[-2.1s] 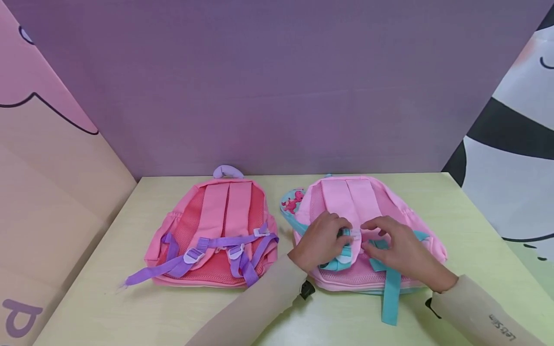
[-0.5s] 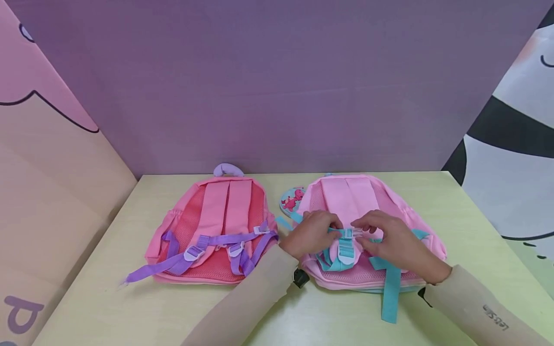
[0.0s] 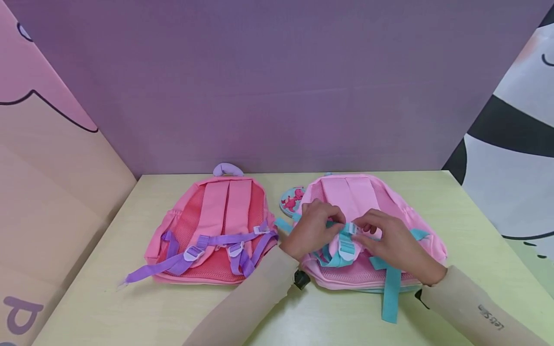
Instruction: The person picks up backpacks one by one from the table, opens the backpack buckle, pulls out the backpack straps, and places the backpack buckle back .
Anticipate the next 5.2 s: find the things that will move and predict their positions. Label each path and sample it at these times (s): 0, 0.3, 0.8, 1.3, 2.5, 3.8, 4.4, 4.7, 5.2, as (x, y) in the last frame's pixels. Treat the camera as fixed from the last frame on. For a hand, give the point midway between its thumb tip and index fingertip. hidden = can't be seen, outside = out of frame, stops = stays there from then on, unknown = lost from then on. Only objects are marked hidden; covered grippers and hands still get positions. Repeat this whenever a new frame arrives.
teal backpack chest strap with white buckle: (351, 228) (352, 228) (352, 228) (351, 230) (349, 235) (349, 239) stops
left hand: (353, 225) (355, 229) (356, 232) (353, 226) (355, 232) (355, 229) (355, 235) stops
right hand: (360, 231) (361, 231) (360, 231) (361, 232) (359, 237) (359, 240) stops

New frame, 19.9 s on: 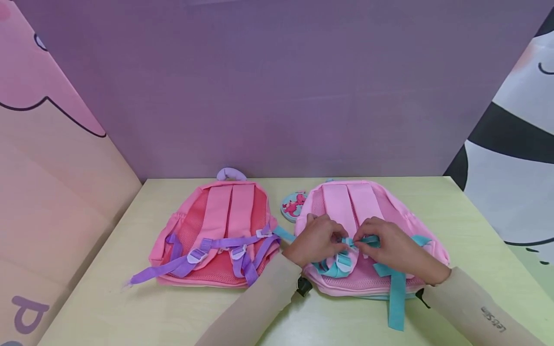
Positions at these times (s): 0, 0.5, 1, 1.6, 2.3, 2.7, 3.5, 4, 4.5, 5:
teal backpack chest strap with white buckle: (349, 241) (348, 242) (349, 243) (350, 242) (352, 242) (354, 244) (356, 241) (359, 238) stops
right hand: (363, 243) (376, 235) (396, 223) (360, 245) (361, 241) (363, 242) (366, 240) stops

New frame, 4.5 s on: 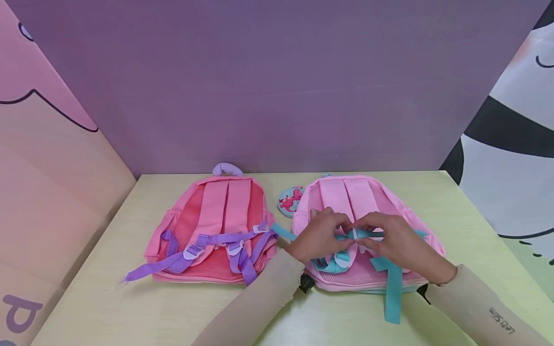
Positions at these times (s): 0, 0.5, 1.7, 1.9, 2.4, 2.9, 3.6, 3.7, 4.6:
teal backpack chest strap with white buckle: (355, 234) (358, 234) (361, 232) (363, 231) (364, 231) (365, 230) (368, 231) (368, 231) (374, 230)
right hand: (363, 233) (366, 234) (370, 232) (372, 232) (373, 231) (375, 231) (377, 232) (376, 231) (383, 230)

